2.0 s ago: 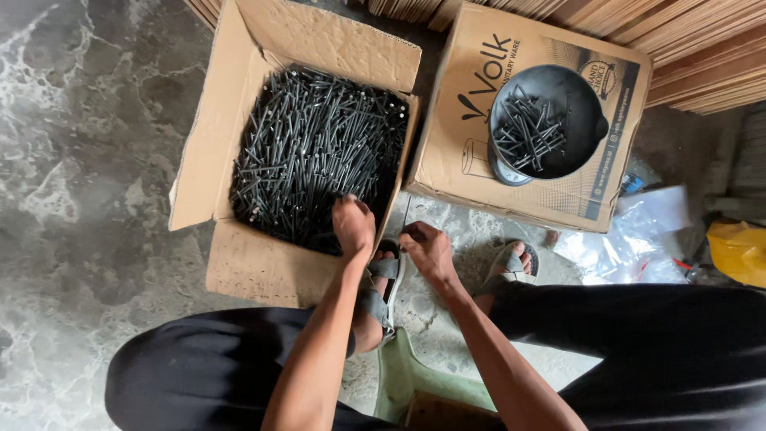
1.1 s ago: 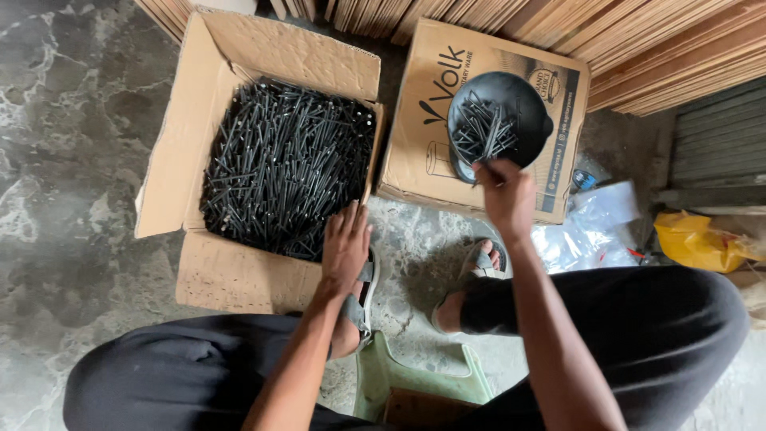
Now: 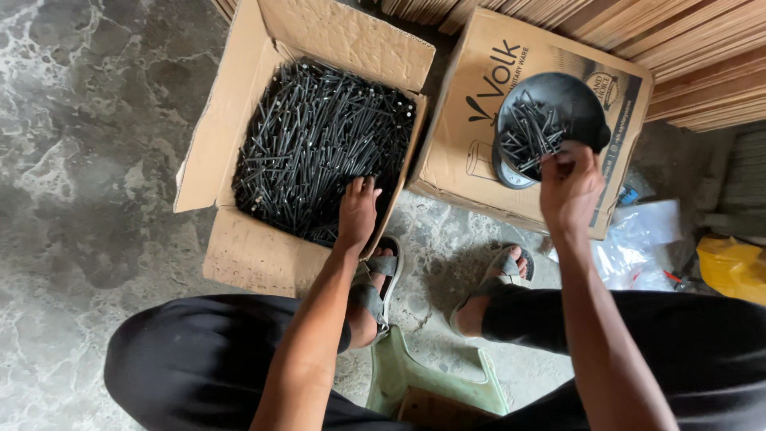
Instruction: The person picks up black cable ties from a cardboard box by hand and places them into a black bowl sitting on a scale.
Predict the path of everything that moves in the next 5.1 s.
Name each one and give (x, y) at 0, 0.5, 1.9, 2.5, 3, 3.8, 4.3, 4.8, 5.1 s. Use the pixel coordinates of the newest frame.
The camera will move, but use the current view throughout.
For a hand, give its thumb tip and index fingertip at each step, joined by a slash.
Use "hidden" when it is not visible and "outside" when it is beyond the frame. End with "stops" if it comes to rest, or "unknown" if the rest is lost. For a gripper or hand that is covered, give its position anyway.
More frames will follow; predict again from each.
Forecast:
small bunch of black nails: hidden hidden (396, 203) (548, 130) hidden hidden hidden hidden hidden
small bunch of black nails: hidden hidden hidden hidden hidden hidden (391, 198) (400, 209) (511, 171)
left hand: (380, 190)/(370, 184) (372, 176)/(364, 172) (398, 227)/(413, 216) (364, 211)/(363, 200) (382, 197)/(368, 190) (371, 198)/(368, 199) (389, 212)/(388, 203) (402, 196)/(395, 201) (360, 207)/(349, 204)
right hand: (547, 159)/(560, 154) (434, 235)/(437, 223) (402, 196)/(391, 206) (537, 140)/(548, 138) (522, 155)/(530, 143) (415, 231)/(414, 219) (387, 195)/(382, 215) (396, 218)/(400, 218) (504, 162)/(508, 160)

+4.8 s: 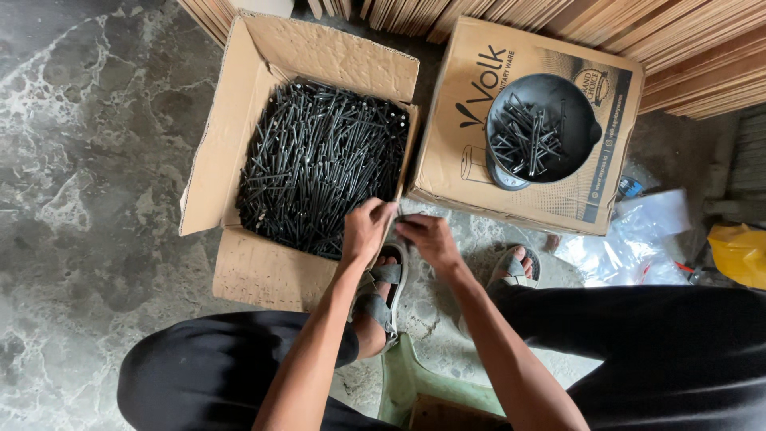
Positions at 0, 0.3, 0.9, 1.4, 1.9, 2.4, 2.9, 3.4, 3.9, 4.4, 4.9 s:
small bunch of black nails: (396, 219) (498, 177) (556, 137) hidden hidden hidden hidden hidden hidden hidden hidden
small bunch of black nails: hidden hidden hidden hidden hidden (366, 216) (365, 201) (411, 201) (420, 208) (548, 140) hidden
left hand: (398, 207)/(392, 212) (359, 219)/(348, 217) (363, 208)/(358, 211) (366, 210)/(361, 209) (362, 217)/(361, 218) (357, 228)/(361, 220) (369, 189)/(364, 187) (411, 205)/(405, 201) (425, 186)/(421, 186) (377, 220)/(370, 214) (375, 218)/(370, 216)
right hand: (392, 229)/(396, 228) (490, 169)/(495, 167) (554, 143)/(564, 133) (454, 228)/(450, 215) (428, 244)/(425, 233) (420, 246)/(415, 234) (406, 235)/(401, 224) (402, 223)/(404, 214) (420, 227)/(422, 220) (561, 153)/(560, 151) (566, 161)/(583, 146)

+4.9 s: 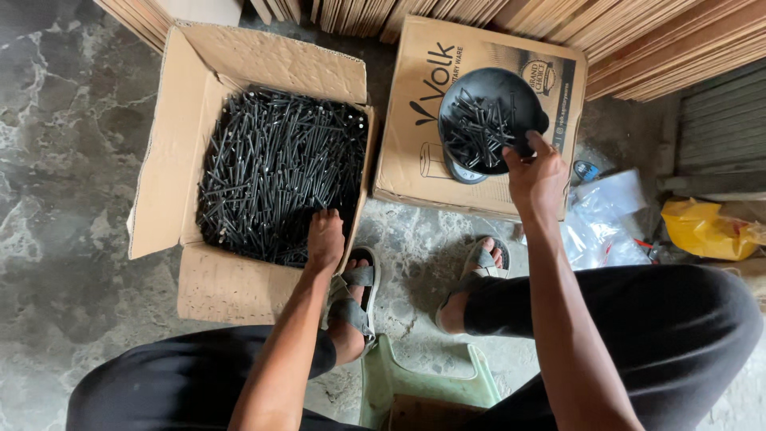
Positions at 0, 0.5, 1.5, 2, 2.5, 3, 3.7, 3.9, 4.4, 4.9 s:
small bunch of black nails: hidden hidden hidden (320, 207) (347, 207) (491, 135) hidden hidden hidden hidden
left hand: (340, 222)/(334, 220) (337, 215)/(329, 217) (342, 228)/(341, 229) (337, 227)/(335, 229) (341, 187)/(336, 187) (352, 192)/(355, 187) (324, 220)/(322, 217) (325, 226)/(318, 220) (333, 212)/(326, 216) (345, 205)/(340, 206)
right hand: (512, 152)/(527, 136) (511, 178)/(521, 161) (403, 250)/(406, 238) (385, 252)/(384, 241) (344, 225)/(348, 213) (486, 149)/(490, 156) (410, 214)/(411, 200) (366, 247)/(360, 234) (359, 250)/(355, 240) (334, 228)/(335, 218)

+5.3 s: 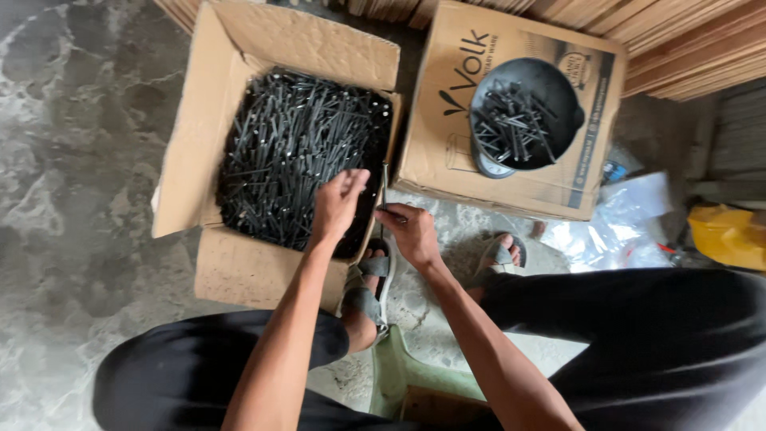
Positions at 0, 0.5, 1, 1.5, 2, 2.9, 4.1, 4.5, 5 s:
small bunch of black nails: (384, 199) (541, 114) hidden hidden hidden hidden hidden hidden hidden
left hand: (366, 173)/(364, 176) (374, 201)/(370, 200) (349, 212)/(343, 210) (333, 187)/(329, 188) (331, 214)/(327, 207) (375, 175)/(366, 167) (332, 196)/(324, 195) (340, 187)/(336, 190) (346, 192)/(345, 193)
right hand: (376, 212)/(379, 210) (533, 130)/(537, 133) (506, 148)/(519, 136) (395, 233)/(391, 224) (366, 214)/(364, 208) (372, 201)/(381, 207) (398, 221)/(395, 223) (371, 232)/(368, 233) (368, 232)/(368, 234)

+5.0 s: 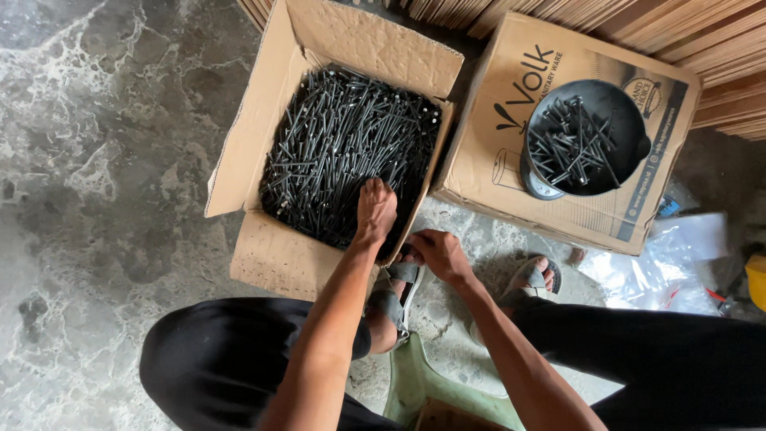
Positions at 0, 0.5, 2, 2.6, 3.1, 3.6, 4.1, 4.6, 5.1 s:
small bunch of black nails: hidden hidden hidden hidden hidden (424, 198) (554, 174) (606, 142) hidden
left hand: (385, 196)/(384, 197) (424, 208)/(422, 206) (410, 224)/(405, 209) (391, 192)/(382, 185) (385, 196)/(384, 191) (416, 213)/(417, 206) (415, 217)/(412, 196) (411, 217)/(411, 201) (383, 220)/(386, 206)
right hand: (406, 239)/(405, 241) (423, 198)/(416, 196) (576, 148)/(572, 156) (420, 234)/(419, 233) (425, 229)/(423, 227) (420, 206)/(421, 200) (553, 169)/(551, 178) (602, 146)/(613, 147) (432, 233)/(434, 224)

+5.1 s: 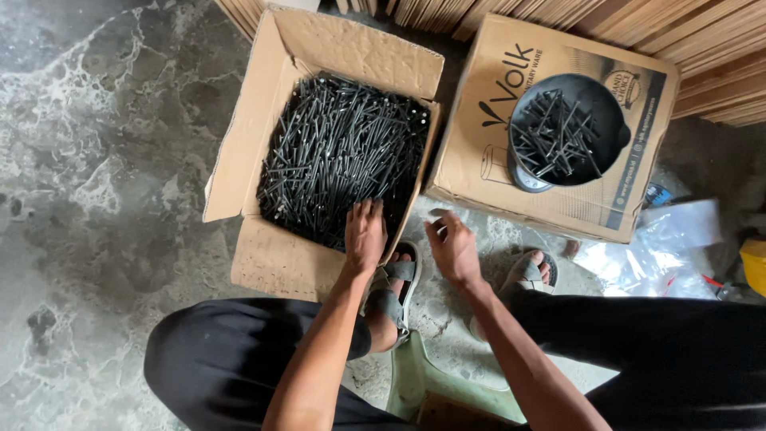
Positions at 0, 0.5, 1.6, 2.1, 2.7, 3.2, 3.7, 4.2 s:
small bunch of black nails: hidden hidden (398, 203) (464, 209) (565, 129) hidden hidden hidden
left hand: (378, 218)/(379, 204) (380, 194)/(379, 193) (401, 226)/(391, 222) (397, 218)/(393, 203) (415, 220)/(419, 200) (407, 230)/(409, 212) (376, 212)/(376, 198) (382, 201)/(382, 194)
right hand: (424, 226)/(426, 218) (415, 240)/(417, 231) (398, 202)/(396, 210) (465, 206)/(463, 208) (557, 139)/(570, 136) (487, 198)/(492, 194) (402, 240)/(399, 229) (407, 239)/(404, 229)

